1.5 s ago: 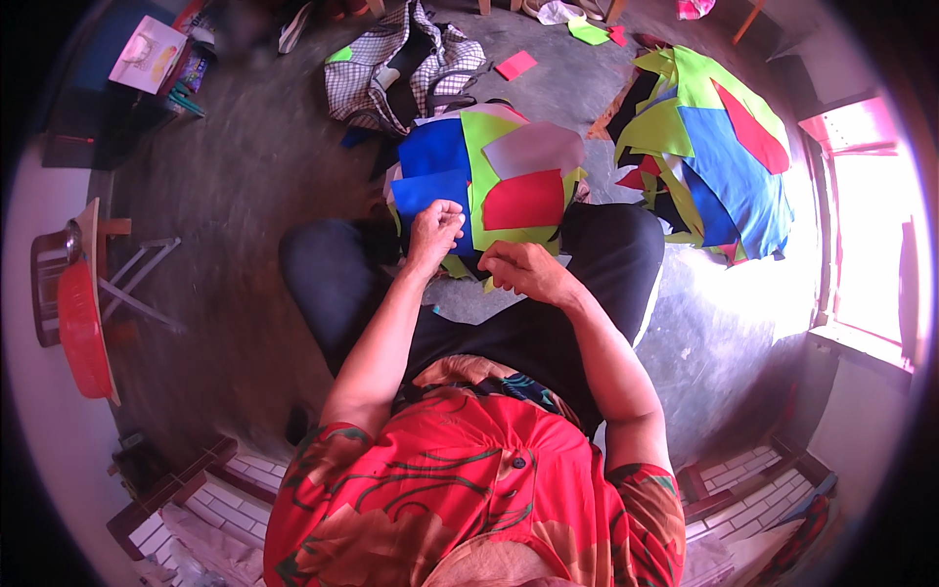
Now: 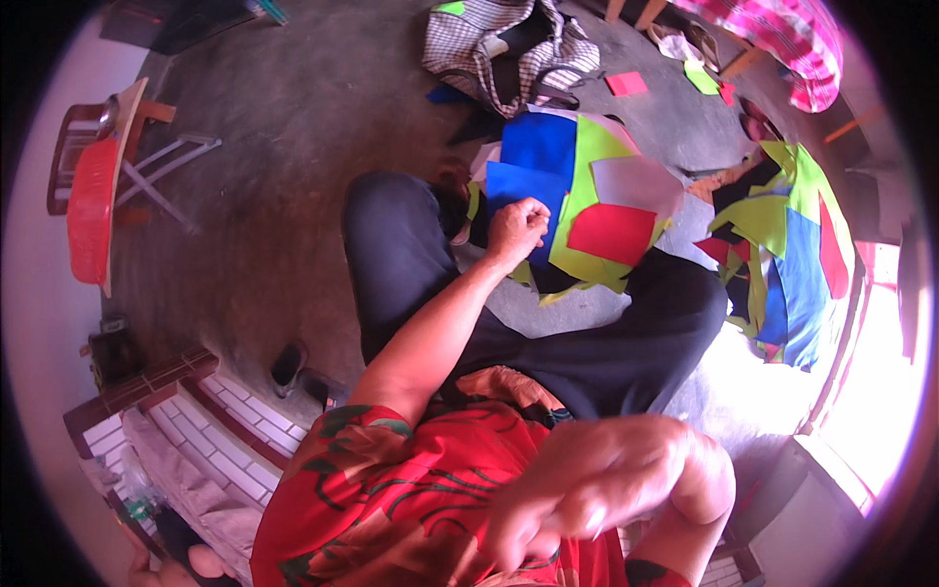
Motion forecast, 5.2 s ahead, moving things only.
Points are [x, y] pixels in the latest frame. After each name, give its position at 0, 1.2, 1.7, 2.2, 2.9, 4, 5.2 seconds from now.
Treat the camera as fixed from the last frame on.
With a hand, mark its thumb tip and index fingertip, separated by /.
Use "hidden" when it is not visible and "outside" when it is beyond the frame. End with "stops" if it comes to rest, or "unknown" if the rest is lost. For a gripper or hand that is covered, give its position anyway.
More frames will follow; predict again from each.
red fabric piece: [833, 252] [833, 252] [833, 252] [833, 252] [833, 252] [603, 265] [577, 250]
left hand: [545, 218]/[547, 218] [525, 210]/[525, 206] [527, 213]/[529, 210] [529, 214]/[531, 211] [527, 215]/[530, 213] [557, 216]/[564, 214] [567, 247]/[573, 229]
right hand: [608, 536]/[507, 548] [641, 386]/[634, 382] [676, 372]/[662, 348] [656, 343]/[712, 322] [811, 254]/[823, 248] [610, 250]/[610, 246] [626, 241]/[633, 222]

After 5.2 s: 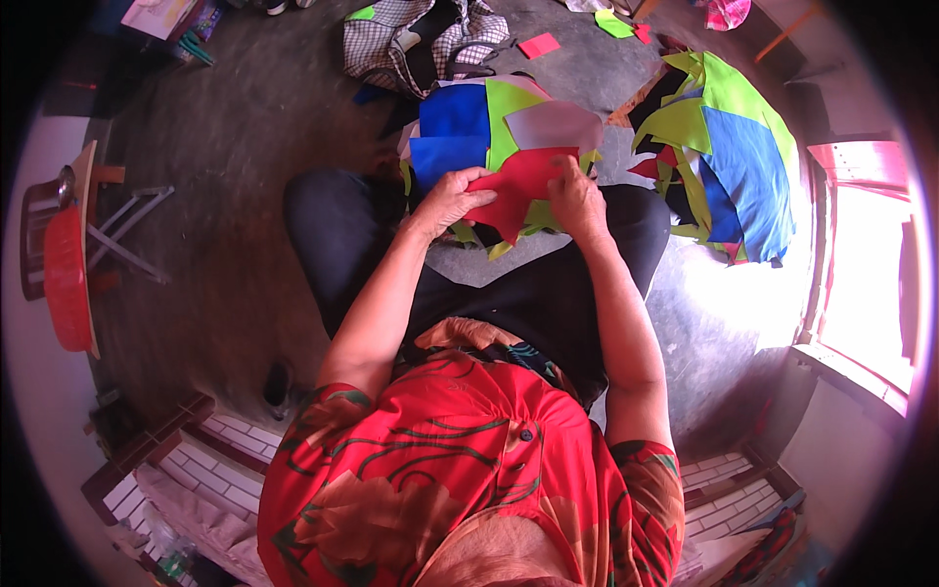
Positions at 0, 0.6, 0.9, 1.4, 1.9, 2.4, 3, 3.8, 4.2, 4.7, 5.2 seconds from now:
red fabric piece: [509, 198] [515, 193] [514, 191] [571, 191] [503, 205] stops
large lime green fabric piece: [741, 95] [741, 95] [741, 95] [741, 95] [741, 95] [741, 95] [734, 98] [796, 92] [565, 145] [542, 151] [509, 158]
left hand: [497, 197]/[501, 181] [479, 192]/[479, 173] [470, 194]/[468, 167] [484, 197]/[497, 176] [482, 207]/[494, 184] [480, 211]/[493, 188] unknown
right hand: [554, 180]/[558, 162] [570, 165]/[579, 144] [561, 170]/[569, 151] [548, 174]/[555, 158] [595, 169]/[595, 152] [771, 154]/[783, 140] [758, 137]/[763, 122] [824, 122]/[817, 113] [624, 137]/[615, 115] [589, 142]/[568, 118] [552, 148]/[540, 146]

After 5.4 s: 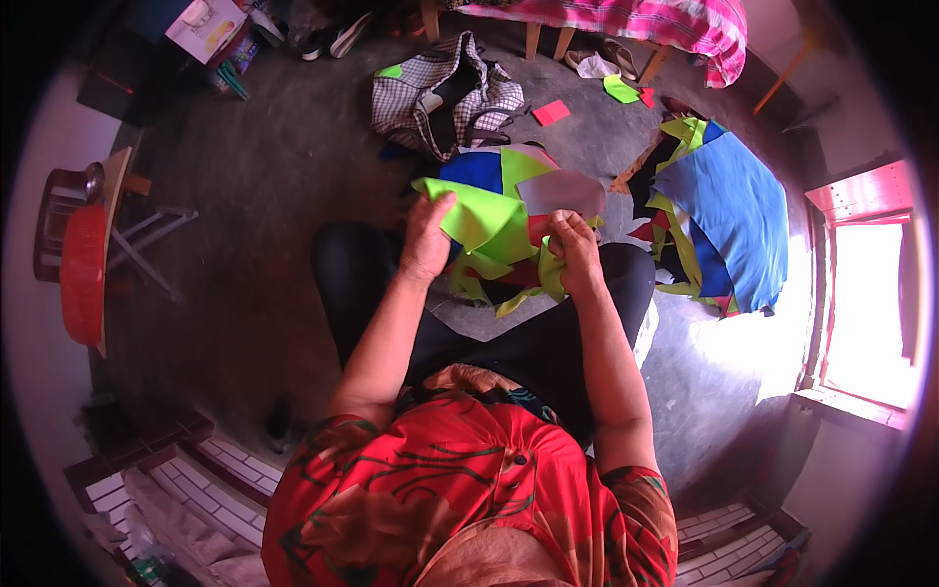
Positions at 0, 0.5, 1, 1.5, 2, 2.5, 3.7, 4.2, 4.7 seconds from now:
large lime green fabric piece: [477, 216] [446, 80] [477, 188] stops
small lime green fabric scrap: [550, 270] [559, 254] [562, 258] [557, 246] [558, 245] [553, 243] [554, 123] [542, 168] [542, 168]
small lime green fabric scrap: hidden hidden [496, 244] [498, 251] [493, 270] [478, 296] [477, 286] stops
left hand: [447, 195]/[453, 188] [428, 75]/[429, 53] [466, 224]/[460, 214] [483, 237]/[474, 225] [483, 247]/[479, 244] [481, 277]/[460, 267] [536, 133]/[540, 130] [506, 199]/[524, 193] [531, 219]/[535, 217]
right hand: [556, 213]/[551, 219] [584, 208]/[575, 211] [587, 210]/[580, 212] [583, 209]/[586, 204] [584, 208]/[587, 203] [581, 207]/[584, 201] [605, 216]/[591, 213] [585, 212]/[573, 212] [574, 215]/[565, 217]

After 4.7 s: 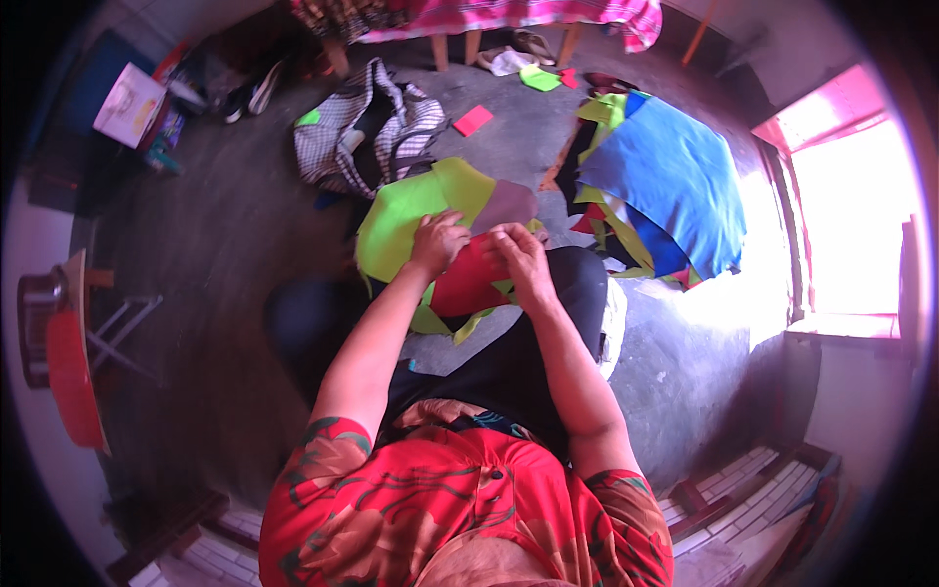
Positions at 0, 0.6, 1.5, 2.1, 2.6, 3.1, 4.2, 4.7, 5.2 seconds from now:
large light blue cloth: [671, 179] [671, 179] [671, 179] [712, 175] [609, 268] [564, 278] [429, 152] [432, 208] [446, 229]
left hand: [465, 240]/[469, 236] [450, 276]/[448, 243] [453, 277]/[447, 244] [458, 275]/[452, 241] [469, 289]/[460, 236] [464, 294]/[468, 289] [265, 160]/[266, 143] [350, 277]/[355, 264] [370, 290]/[365, 284]
right hand: [499, 231]/[492, 235] [488, 234]/[486, 236] [615, 197]/[620, 177] [734, 186]/[733, 179] [501, 258]/[498, 252] [486, 295]/[484, 278] [579, 100]/[565, 65] [529, 239]/[512, 222] [522, 269]/[518, 258]

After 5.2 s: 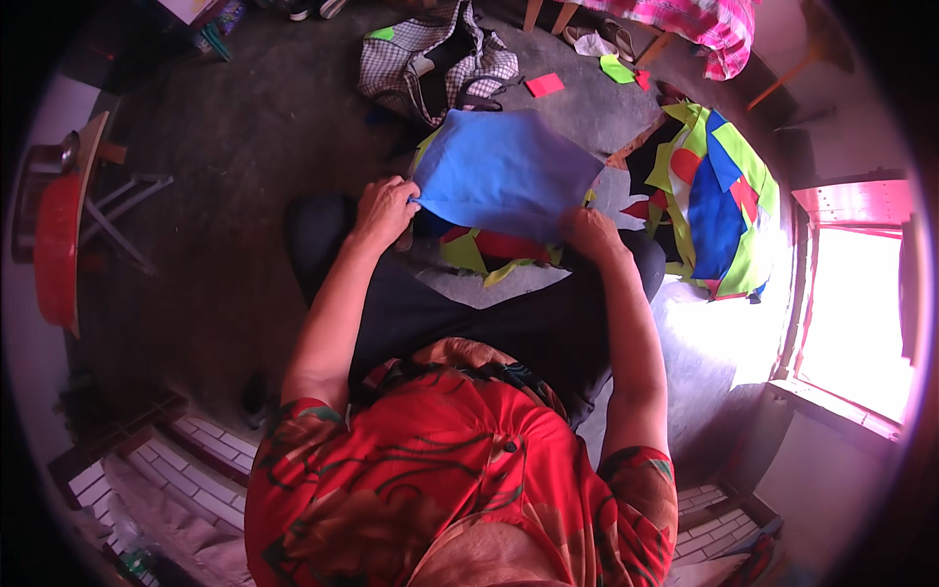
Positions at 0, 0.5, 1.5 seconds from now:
left hand: [417, 206]/[414, 199] [455, 239]/[451, 223] [441, 255]/[437, 252]
right hand: [569, 233]/[567, 222] [546, 235]/[543, 221] [544, 256]/[542, 256]

